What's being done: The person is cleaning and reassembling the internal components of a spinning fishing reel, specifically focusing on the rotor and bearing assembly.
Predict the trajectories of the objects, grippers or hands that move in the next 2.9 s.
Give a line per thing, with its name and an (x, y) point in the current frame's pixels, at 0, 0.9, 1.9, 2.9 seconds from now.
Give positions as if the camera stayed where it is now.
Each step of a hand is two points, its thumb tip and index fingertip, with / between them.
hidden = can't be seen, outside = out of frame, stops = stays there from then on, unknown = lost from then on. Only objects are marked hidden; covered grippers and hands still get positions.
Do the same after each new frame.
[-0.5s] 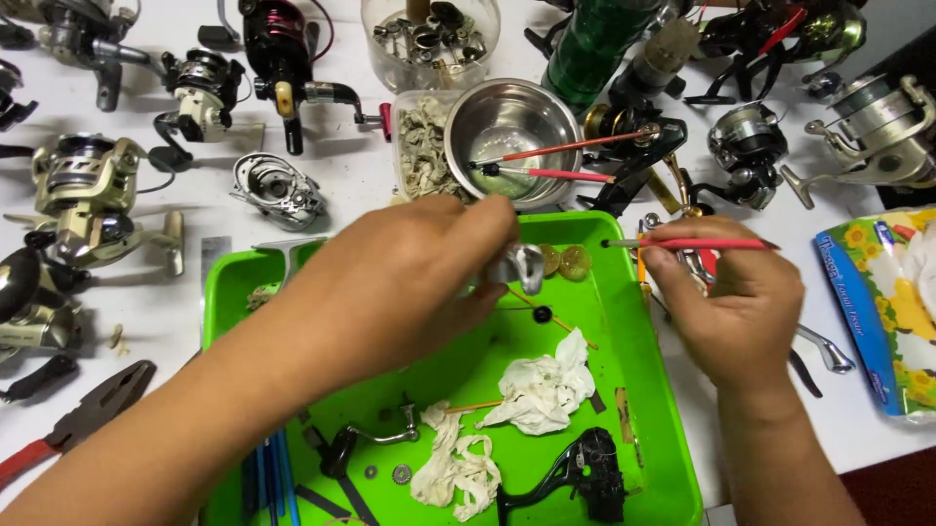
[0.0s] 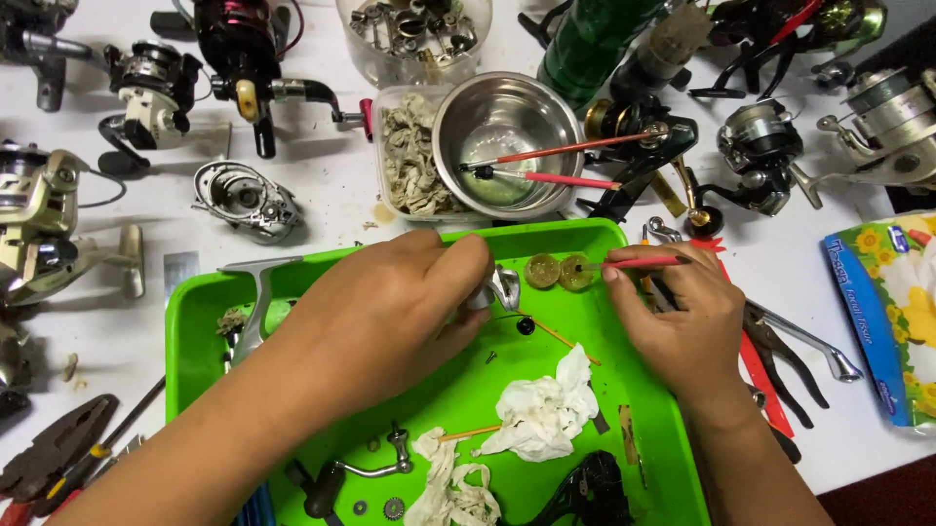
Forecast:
red-handled small paintbrush: (643, 263) (642, 261) (641, 272) (635, 284)
left hand: (476, 314)/(457, 286) (468, 314)/(447, 291) (447, 304)/(442, 294) (449, 311)/(444, 293)
right hand: (612, 266)/(616, 265) (617, 265)/(619, 262) (607, 290)/(613, 267) (600, 298)/(606, 283)

